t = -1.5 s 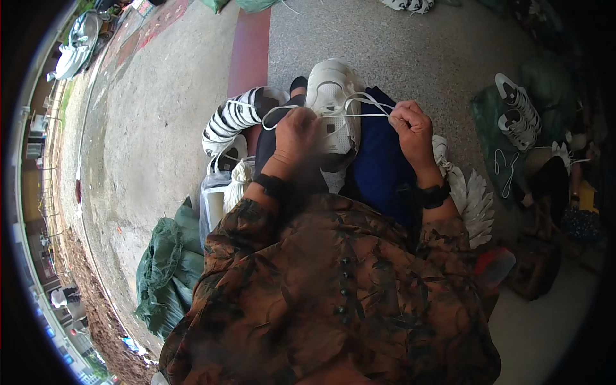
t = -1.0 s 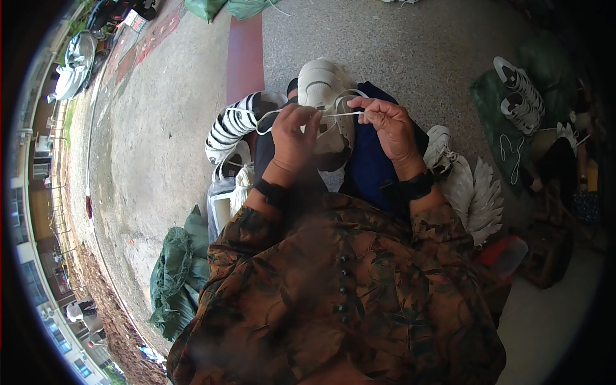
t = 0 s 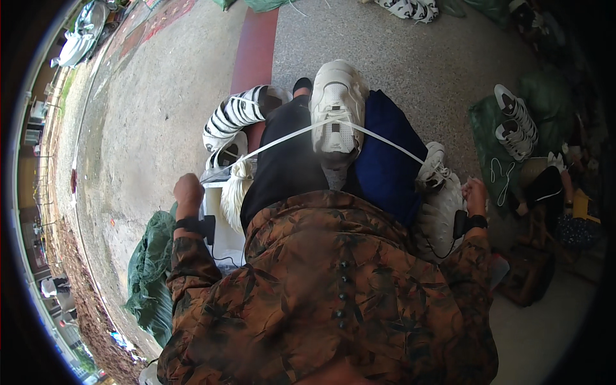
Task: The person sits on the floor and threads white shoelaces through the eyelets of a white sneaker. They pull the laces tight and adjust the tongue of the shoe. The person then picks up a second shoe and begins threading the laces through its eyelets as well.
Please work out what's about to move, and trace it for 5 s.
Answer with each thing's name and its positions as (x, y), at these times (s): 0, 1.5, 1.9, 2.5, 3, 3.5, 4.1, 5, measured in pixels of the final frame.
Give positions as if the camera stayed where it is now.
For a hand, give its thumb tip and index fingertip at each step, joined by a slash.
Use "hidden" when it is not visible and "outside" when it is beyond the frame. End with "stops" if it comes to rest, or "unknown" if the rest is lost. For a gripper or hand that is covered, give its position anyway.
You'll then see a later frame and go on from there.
white shoelace: (337, 120) (340, 114) (344, 115) (340, 119) (341, 111) (342, 106) (342, 105) (336, 107)
left hand: (195, 185)/(195, 184) (331, 112)/(330, 119) (329, 114)/(324, 110) (286, 132)/(283, 134) (329, 120)/(325, 111) (333, 116)/(327, 110) (334, 112)/(326, 106) (234, 145)/(235, 144)
right hand: (470, 179)/(472, 181) (347, 110)/(356, 113) (356, 106)/(363, 105) (398, 130)/(404, 137) (358, 120)/(358, 105) (357, 108)/(357, 99) (357, 109)/(359, 102) (432, 131)/(430, 130)

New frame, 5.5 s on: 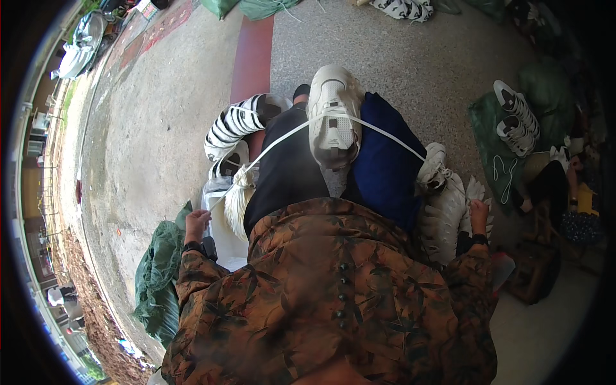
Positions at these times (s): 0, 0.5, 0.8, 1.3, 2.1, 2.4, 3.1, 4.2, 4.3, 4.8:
left hand: (210, 212)/(210, 214) (275, 161)/(274, 166) (313, 120)/(310, 125) (313, 120)/(313, 125) (320, 118)/(314, 118) (321, 127)/(318, 124) (335, 133)/(339, 123) (329, 152)/(331, 147) (327, 148)/(328, 145) (324, 134)/(324, 129)
right hand: (470, 202)/(468, 205) (394, 150)/(400, 154) (356, 111)/(361, 115) (353, 109)/(356, 112) (356, 119)/(356, 117) (326, 123)/(330, 121) (361, 138)/(365, 138) (351, 120)/(352, 119) (346, 123)/(346, 120) (341, 116)/(342, 121)

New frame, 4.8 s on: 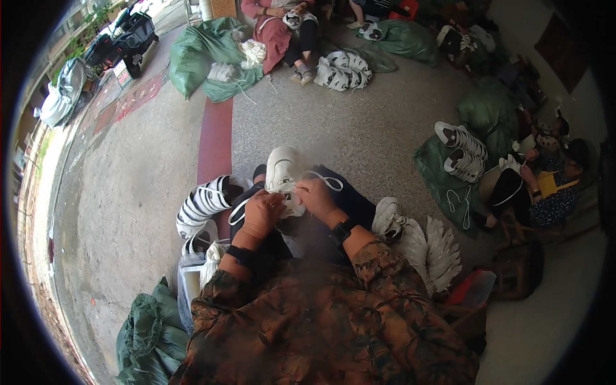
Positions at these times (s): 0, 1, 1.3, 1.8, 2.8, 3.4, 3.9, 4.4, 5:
white shoelace: (289, 189) (292, 184) (291, 185) (301, 180) (292, 182) (297, 181) stops
left hand: (283, 207)/(282, 203) (281, 206)/(278, 206) (281, 207)/(278, 209) (277, 207)/(274, 208) (278, 200)/(274, 205) (292, 203)/(292, 198) (292, 202)/(290, 199) (294, 203)/(295, 198) (296, 194)/(290, 193)

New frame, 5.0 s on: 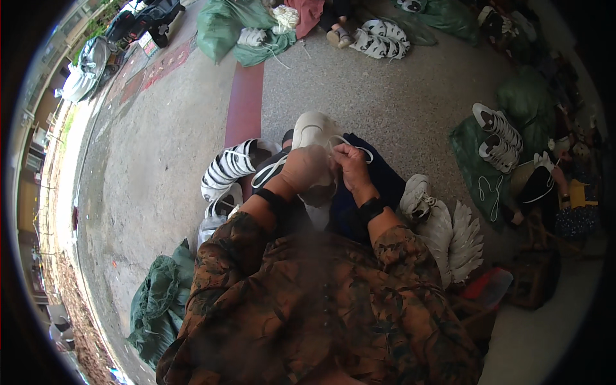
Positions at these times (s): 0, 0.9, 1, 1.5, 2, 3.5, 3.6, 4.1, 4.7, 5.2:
white shoelace: (328, 146) (320, 151) (319, 152) (319, 151) (329, 147) (308, 156) (308, 156) (309, 155) (320, 149) (316, 150)
left hand: (323, 162)/(317, 160) (305, 171)/(305, 168) (306, 169)/(305, 167) (316, 172)/(316, 166) (322, 169)/(318, 166) (312, 199)/(311, 198) (312, 199)/(311, 198) (306, 188)/(305, 184) (314, 168)/(311, 166) (310, 168)/(306, 168)
right hand: (333, 150)/(330, 152) (332, 150)/(331, 153) (331, 151)/(331, 154) (332, 151)/(330, 153) (333, 149)/(332, 151) (329, 166)/(332, 167) (328, 166)/(331, 166) (326, 164)/(327, 163) (323, 164)/(323, 161) (320, 167)/(321, 165)

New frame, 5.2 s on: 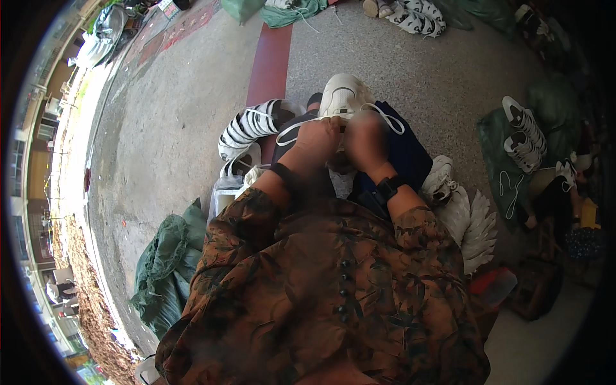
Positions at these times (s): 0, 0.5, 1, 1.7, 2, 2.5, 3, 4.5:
white shoelace: (346, 115) (344, 117) (344, 117) (342, 122) (332, 120) (342, 125) (346, 124) (350, 121)
left hand: (337, 132)/(332, 131) (334, 128)/(330, 127) (334, 126)/(329, 127) (333, 124)/(334, 127) (321, 116)/(322, 119) (217, 133)/(215, 142) (297, 124)/(291, 117) (336, 122)/(334, 126)
right hand: (347, 133)/(349, 131) (347, 130)/(348, 130) (347, 131)/(347, 129) (348, 134)/(348, 125) (345, 141)/(340, 132) (458, 139)/(461, 144) (378, 127)/(380, 125) (361, 117)/(362, 114)

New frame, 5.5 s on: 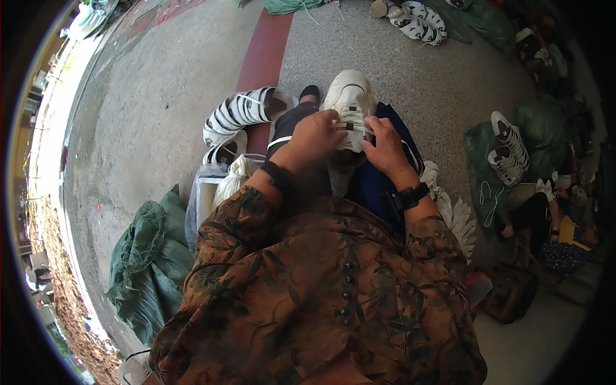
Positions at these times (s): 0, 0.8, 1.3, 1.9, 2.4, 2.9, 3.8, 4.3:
left hand: (338, 130)/(332, 120) (338, 123)/(332, 119) (337, 136)/(331, 134) (339, 135)/(333, 133) (334, 130)/(331, 127) (334, 130)/(329, 128) (289, 125)/(289, 125) (331, 123)/(328, 123)
right hand: (369, 137)/(369, 122) (361, 126)/(368, 127) (361, 123)/(361, 124) (372, 114)/(374, 113) (366, 124)/(367, 121) (367, 114)/(365, 114) (365, 139)/(369, 133) (388, 130)/(392, 133)

